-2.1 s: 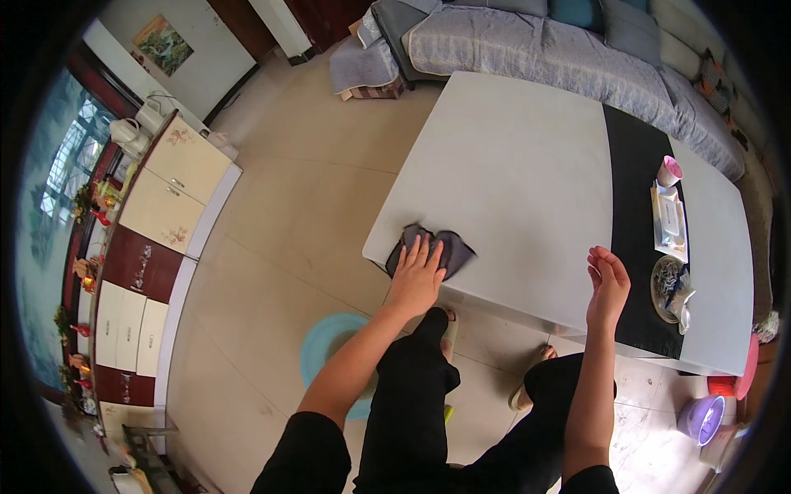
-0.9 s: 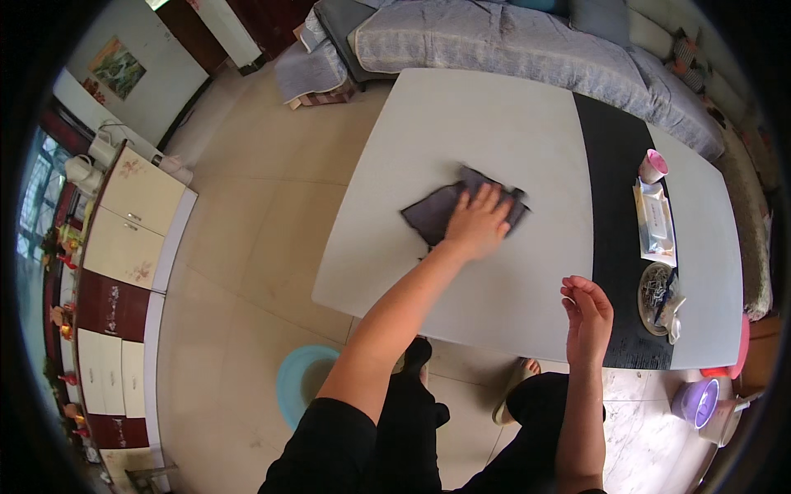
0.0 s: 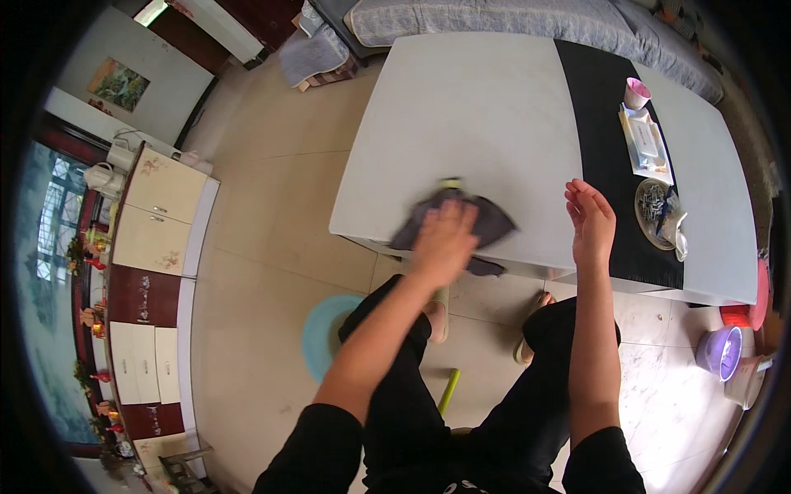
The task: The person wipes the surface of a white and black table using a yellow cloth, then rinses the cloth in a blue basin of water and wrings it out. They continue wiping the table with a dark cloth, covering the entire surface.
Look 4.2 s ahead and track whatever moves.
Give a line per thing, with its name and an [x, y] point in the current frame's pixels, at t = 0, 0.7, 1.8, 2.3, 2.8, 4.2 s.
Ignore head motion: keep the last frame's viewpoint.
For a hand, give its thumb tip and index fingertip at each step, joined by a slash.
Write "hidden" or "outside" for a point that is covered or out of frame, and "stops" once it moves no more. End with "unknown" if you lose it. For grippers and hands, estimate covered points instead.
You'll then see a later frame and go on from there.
dark gray cloth with yellow underside: [454, 226] [554, 252] [555, 248] [434, 233] [317, 248] [551, 247]
left hand: [472, 239]/[469, 208] [578, 284]/[596, 256] [577, 274]/[594, 253] [442, 247]/[458, 227] [309, 248]/[307, 230] [283, 254]/[289, 240]
right hand: [582, 191]/[574, 182] [626, 214]/[622, 202] [623, 212]/[618, 198] [608, 205]/[601, 194] [599, 203]/[590, 191] [570, 262]/[555, 239]

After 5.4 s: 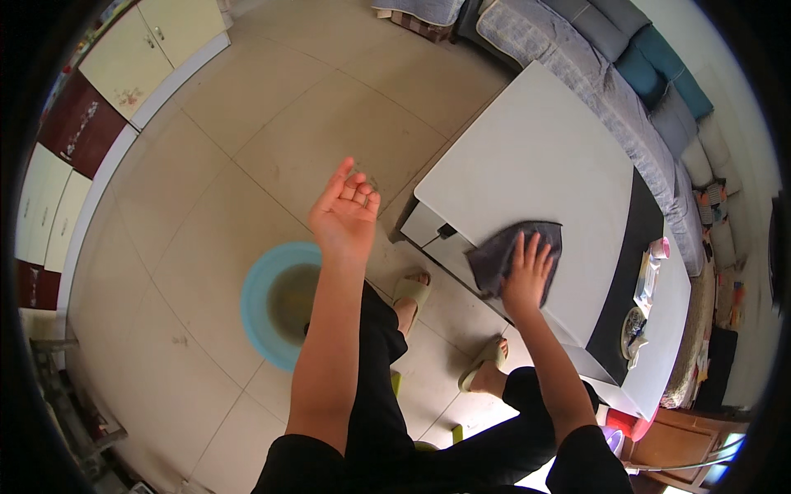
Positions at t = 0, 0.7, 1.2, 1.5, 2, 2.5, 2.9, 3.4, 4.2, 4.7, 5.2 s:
dark gray cloth with yellow underside: [514, 259] [536, 286] [510, 262] [581, 340] [558, 312] [566, 325] [592, 361] [599, 372] [592, 354] [587, 348] [604, 373]
left hand: [338, 178]/[348, 160] [354, 180]/[367, 161] [380, 191]/[393, 171] [387, 224]/[402, 187] [460, 267]/[476, 233] [502, 263]/[513, 237] [514, 288]/[532, 262] [532, 281]/[542, 261] [561, 373]/[578, 343] [586, 371]/[598, 350] [578, 366]/[588, 341]
right hand: [499, 278]/[523, 235] [551, 310]/[551, 276] [512, 279]/[518, 243] [583, 350]/[597, 329] [557, 326]/[567, 304] [557, 330]/[560, 313] [593, 364]/[596, 353] [604, 383]/[609, 371] [594, 362]/[602, 347] [584, 353]/[589, 334] [597, 368]/[605, 356]

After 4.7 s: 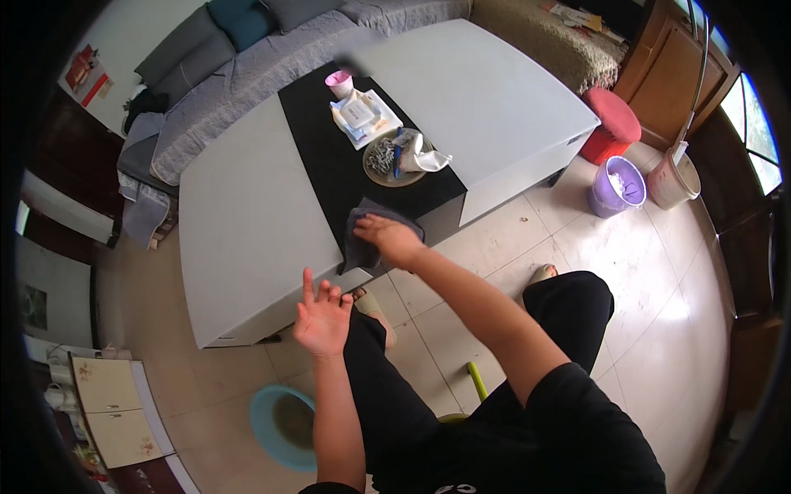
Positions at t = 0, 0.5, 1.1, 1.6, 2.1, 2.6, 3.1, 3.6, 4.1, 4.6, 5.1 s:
dark gray cloth with yellow underside: [377, 235] [438, 206] [451, 197] [478, 185] [459, 202] [433, 216] [457, 206] [443, 218] [430, 234] [365, 267] [437, 232]
left hand: [298, 307]/[307, 270] [286, 316]/[292, 281] [262, 332]/[268, 306] [279, 311]/[285, 288] [280, 313]/[288, 290] [268, 323]/[274, 299] [277, 298]/[272, 289] [297, 326]/[296, 321] [301, 326]/[300, 321] [315, 311]/[315, 306] [308, 312]/[309, 309]
right hand: [379, 241]/[357, 231] [420, 219]/[408, 205] [447, 204]/[430, 194] [486, 184]/[474, 174] [444, 210]/[458, 192] [436, 196]/[439, 200] [460, 202]/[465, 196] [458, 207]/[458, 205] [439, 223]/[441, 221] [386, 249]/[379, 246] [437, 232]/[440, 228]

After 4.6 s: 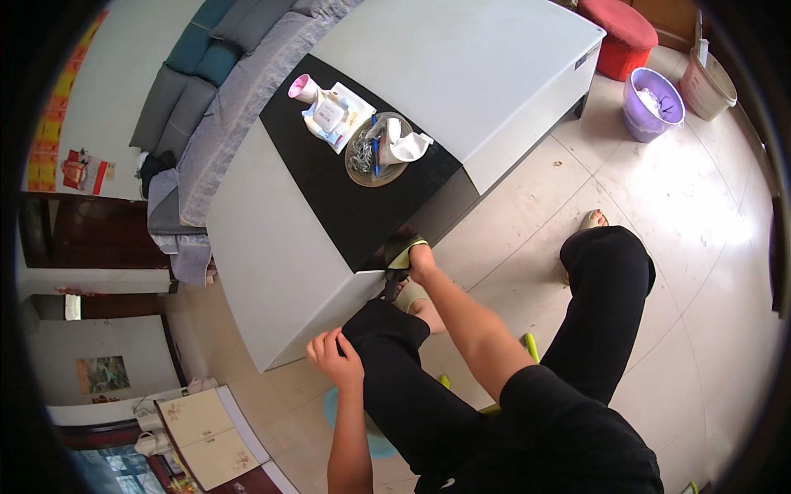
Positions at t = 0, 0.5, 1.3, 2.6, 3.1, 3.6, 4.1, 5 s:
dark gray cloth with yellow underside: [400, 256] [466, 202] [518, 125] [522, 135] [542, 126] [565, 106] [557, 119] [548, 119]
left hand: [342, 327]/[342, 322] [337, 329]/[338, 326] [367, 307]/[370, 303] [424, 268]/[426, 264] [425, 269]/[426, 265] [431, 261]/[432, 257] [452, 179]/[450, 146] [450, 176]/[452, 142]
right hand: [416, 232]/[410, 230] [465, 202]/[468, 196] [506, 132]/[519, 107] [525, 138]/[539, 115] [544, 126]/[554, 103] [550, 113]/[558, 89] [545, 124]/[554, 99] [544, 120]/[546, 100]

